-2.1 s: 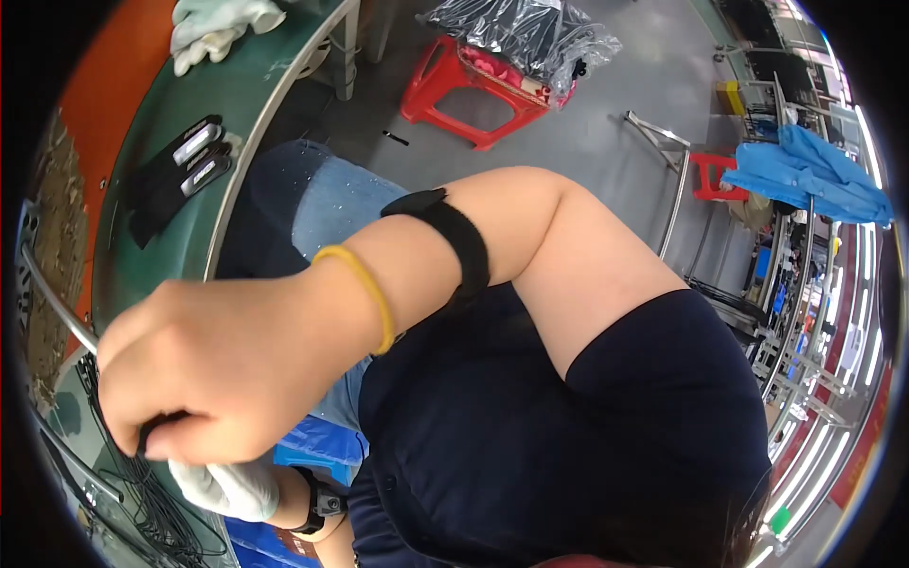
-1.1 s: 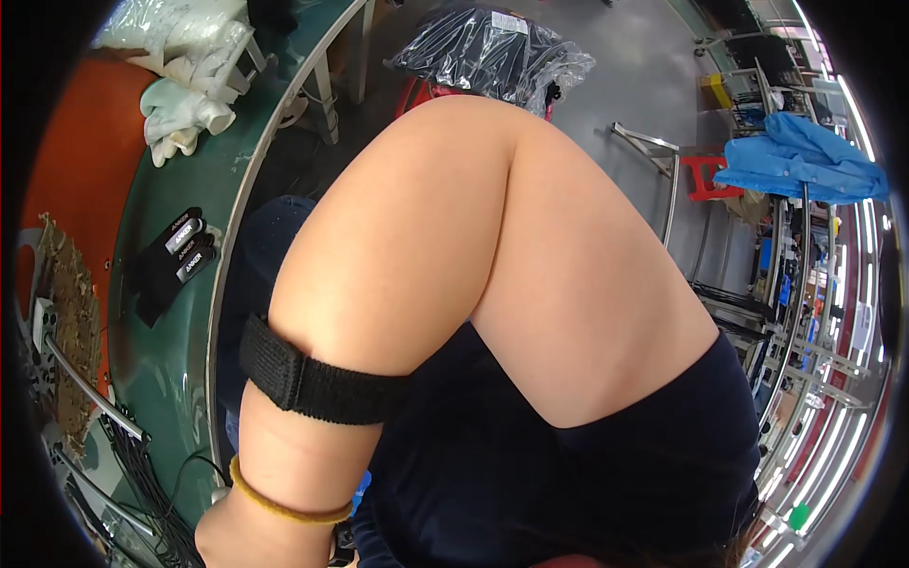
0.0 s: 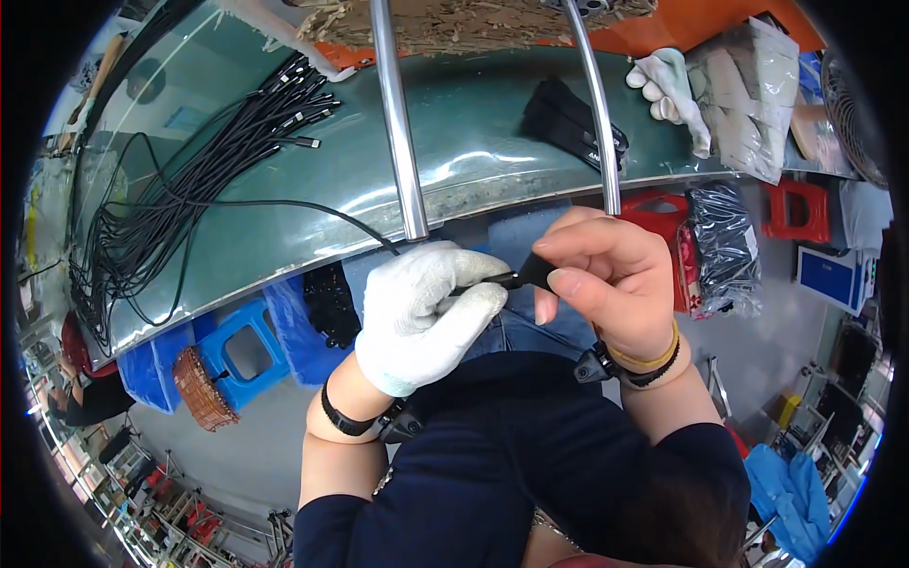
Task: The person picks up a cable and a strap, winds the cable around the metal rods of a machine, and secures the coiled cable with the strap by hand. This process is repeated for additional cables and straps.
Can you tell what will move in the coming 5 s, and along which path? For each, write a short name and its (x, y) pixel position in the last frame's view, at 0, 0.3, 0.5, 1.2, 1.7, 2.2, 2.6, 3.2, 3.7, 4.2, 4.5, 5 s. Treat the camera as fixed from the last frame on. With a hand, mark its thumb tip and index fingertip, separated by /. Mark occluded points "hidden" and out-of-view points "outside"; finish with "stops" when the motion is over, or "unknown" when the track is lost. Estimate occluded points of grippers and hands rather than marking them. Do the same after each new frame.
black cable: (341, 216) (345, 213) (322, 241) outside (360, 64) (538, 37) (446, 44) (476, 317) (507, 373) (444, 259) (440, 252) (535, 349)
black strap: (537, 271) (533, 266) (521, 314) outside hidden hidden hidden (421, 247) (448, 274) (472, 297) (485, 309) (495, 344)
left hand: (499, 293)/(499, 277) (505, 286)/(499, 268) (507, 316)/(503, 293) (337, 45)/(335, 18) (215, 149)/(211, 117) (530, 110)/(583, 38) (563, 21)/outside (521, 358)/(545, 316) (523, 412)/(540, 389) (495, 319)/(472, 330) (467, 314)/(448, 327) (513, 382)/(498, 369)
right hand: (566, 278)/(547, 240) (563, 283)/(546, 254) (541, 308)/(518, 293) outside (751, 94)/(761, 86) (605, 134)/(587, 95) (639, 57)/(619, 9) (597, 326)/(598, 285) (501, 349)/(511, 338) (496, 298)/(476, 272) (537, 357)/(508, 346) (509, 341)/(490, 325)

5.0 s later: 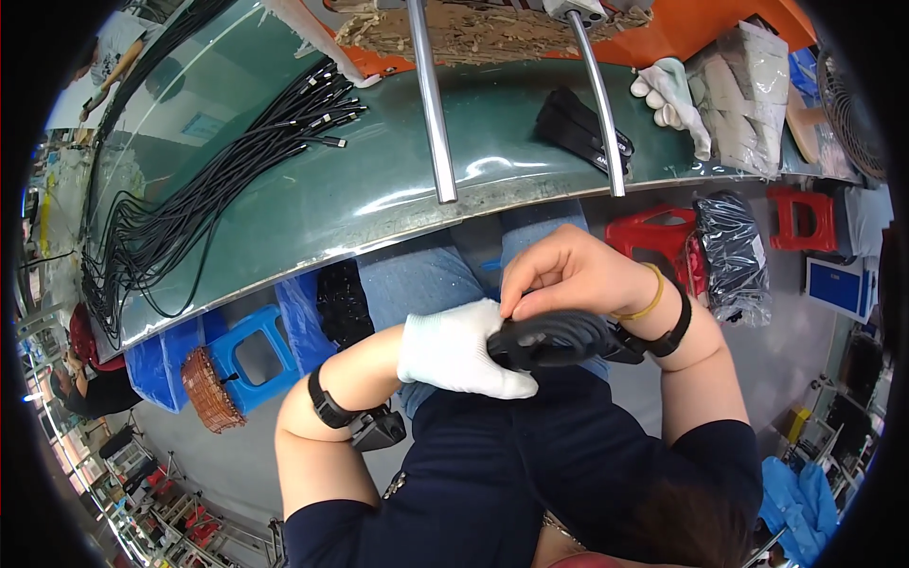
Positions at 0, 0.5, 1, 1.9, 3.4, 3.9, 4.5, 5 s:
black cable: (547, 341) (464, 302) hidden hidden hidden hidden hidden hidden
black cable: hidden hidden hidden hidden (246, 317) (437, 2) (372, 96) (530, 63)
black strap: (508, 338) (458, 303) hidden hidden hidden hidden hidden hidden
black strap: hidden hidden hidden (743, 214) hidden (475, 16) hidden hidden
left hand: (525, 376)/(511, 365) (468, 290)/(456, 275) (351, 326)/(337, 310) (412, 156)/(421, 118) (555, 332)/(528, 306) (349, 48)/(350, 23) (232, 158)/(231, 122) (489, 149)/(535, 80)
right hand: (522, 329)/(504, 316) (476, 304)/(473, 293) (593, 116)/(579, 98) (762, 198)/(779, 177) (561, 323)/(541, 288) outside (758, 98)/(753, 81) (586, 139)/(574, 88)

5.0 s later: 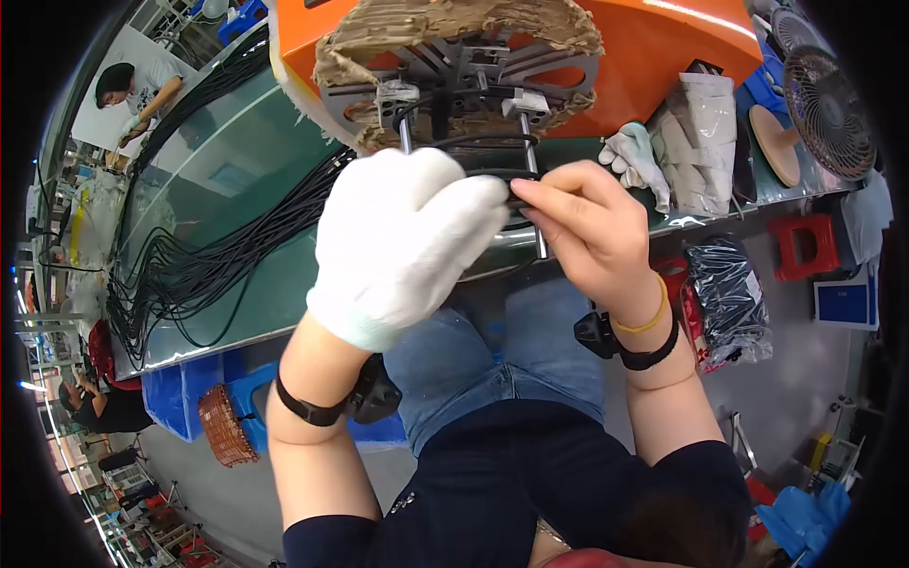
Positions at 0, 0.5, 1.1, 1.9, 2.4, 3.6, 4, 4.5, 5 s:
black cable: (490, 168) (442, 174) (489, 343) (474, 299) (495, 306) (440, 331) hidden hidden hidden
black strap: hidden hidden (486, 286) (499, 327) (507, 355) (439, 334) hidden hidden hidden
left hand: (467, 231)/(490, 184) (472, 148)/(498, 120) (528, 346)/(536, 336) (508, 338)/(499, 350) (504, 345)/(495, 353) (444, 342)/(434, 319) (389, 386)/(383, 364) (549, 237)/(541, 194) (552, 241)/(539, 198)
right hand: (538, 217)/(518, 184) (555, 185)/(521, 155) (549, 337)/(543, 310) (500, 320)/(492, 297) (531, 405)/(507, 393) (441, 349)/(431, 356) (561, 210)/(548, 194) (546, 180)/(533, 168) (723, 199)/(733, 178)

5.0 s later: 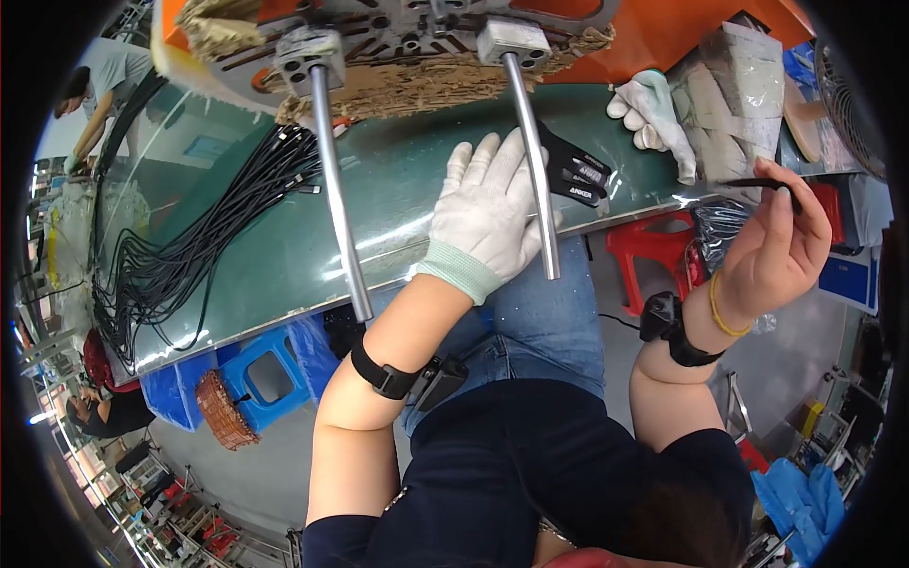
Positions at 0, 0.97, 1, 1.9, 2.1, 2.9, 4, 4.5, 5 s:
black cable: hidden hidden hidden (307, 293) (305, 292) (368, 66) (432, 144) (397, 106) (483, 376)
black strap: (760, 185) (534, 263) (534, 264) (542, 256) (526, 271) (419, 91) hidden hidden hidden
left hand: (554, 213)/(538, 160) (256, 210)/(247, 201) (250, 213)/(242, 203) (461, 309)/(451, 294) (460, 314)/(452, 297) (299, 124)/(297, 102) (424, 233)/(347, 197) (439, 47)/(477, 30) (524, 390)/(532, 353)
right hand: (770, 195)/(788, 174) (540, 287)/(539, 251) (539, 287)/(539, 251) (551, 272)/(537, 238) (531, 298)/(517, 265) (504, 27)/(490, 12) (545, 191)/(522, 164) (504, 44)/(500, 32) (474, 391)/(474, 378)

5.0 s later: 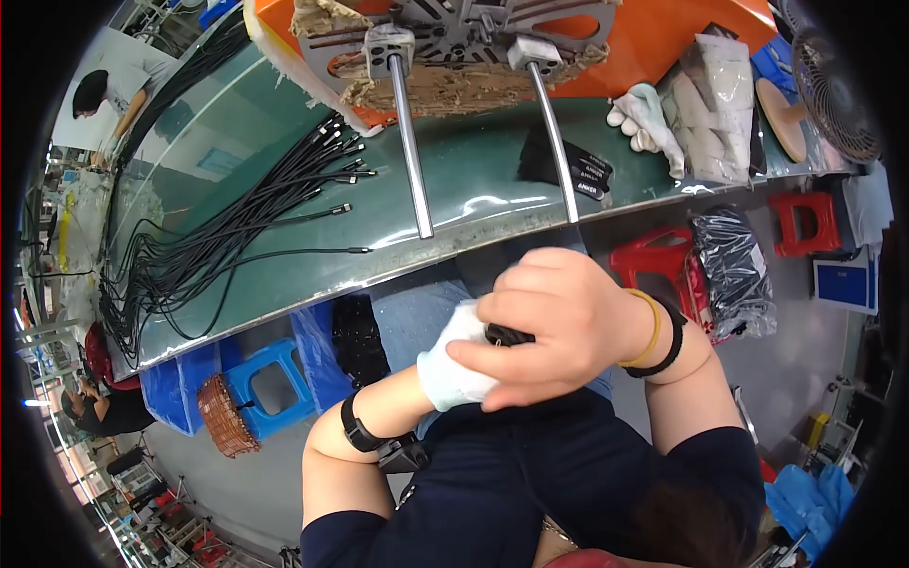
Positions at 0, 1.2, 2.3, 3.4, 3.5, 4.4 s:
black cable: (507, 335) (516, 311) (450, 288) hidden hidden hidden
black cable: (277, 253) (277, 253) (277, 253) (277, 253) (277, 253) (294, 282)
left hand: (544, 351)/(550, 317) (503, 343)/(487, 349) (433, 309)/(423, 280) (558, 198)/(560, 165) (556, 201)/(558, 165) (416, 278)/(416, 271)
right hand: (499, 349)/(500, 332) (544, 385)/(515, 382) (444, 341)/(438, 340) (567, 167)/(564, 153) (582, 164)/(581, 153) (521, 262)/(507, 237)

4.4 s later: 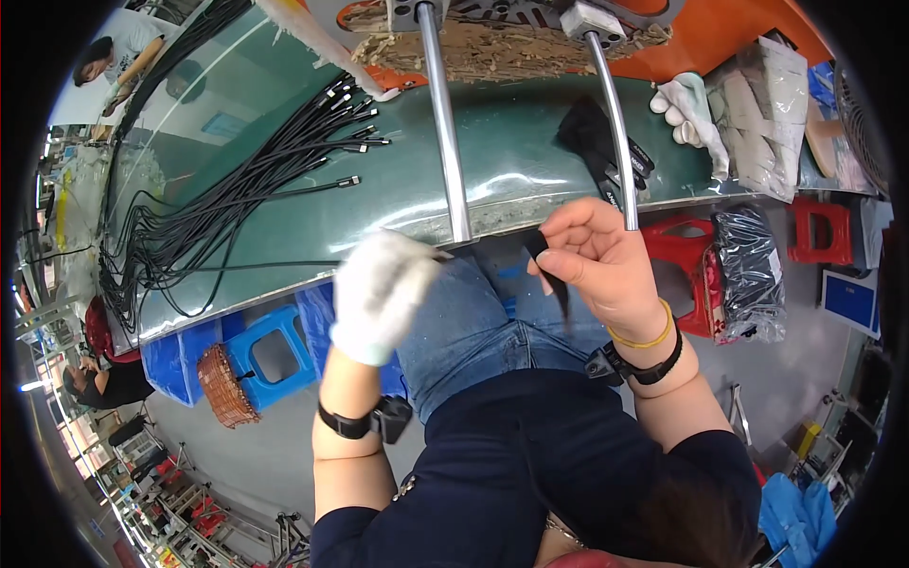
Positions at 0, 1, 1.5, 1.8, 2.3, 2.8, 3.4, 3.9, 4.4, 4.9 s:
black cable: (291, 264) (348, 125) (389, 57) (412, 114) (524, 100) (482, 96) (507, 287) (520, 368) (491, 298) (517, 358)
black strap: (548, 270) (544, 201) (396, 46) (396, 46) (396, 46) (396, 46) (618, 250) hidden hidden hidden
left hand: (428, 264)/(428, 256) (511, 112)/(504, 71) (292, 136)/(290, 110) (254, 188)/(248, 159) (511, 179)/(544, 137) (546, 53)/(592, 44) (575, 295)/(572, 271) (551, 387)/(543, 384) (521, 335)/(509, 345) (523, 370)/(506, 352)
right hand: (549, 257)/(536, 227) (618, 105)/(606, 69) (644, 14)/outside (758, 95)/(751, 70) (622, 167)/(605, 133) (631, 87)/(618, 52) (637, 293)/(640, 255) (511, 356)/(520, 336) (514, 337)/(490, 306) (540, 392)/(514, 378)

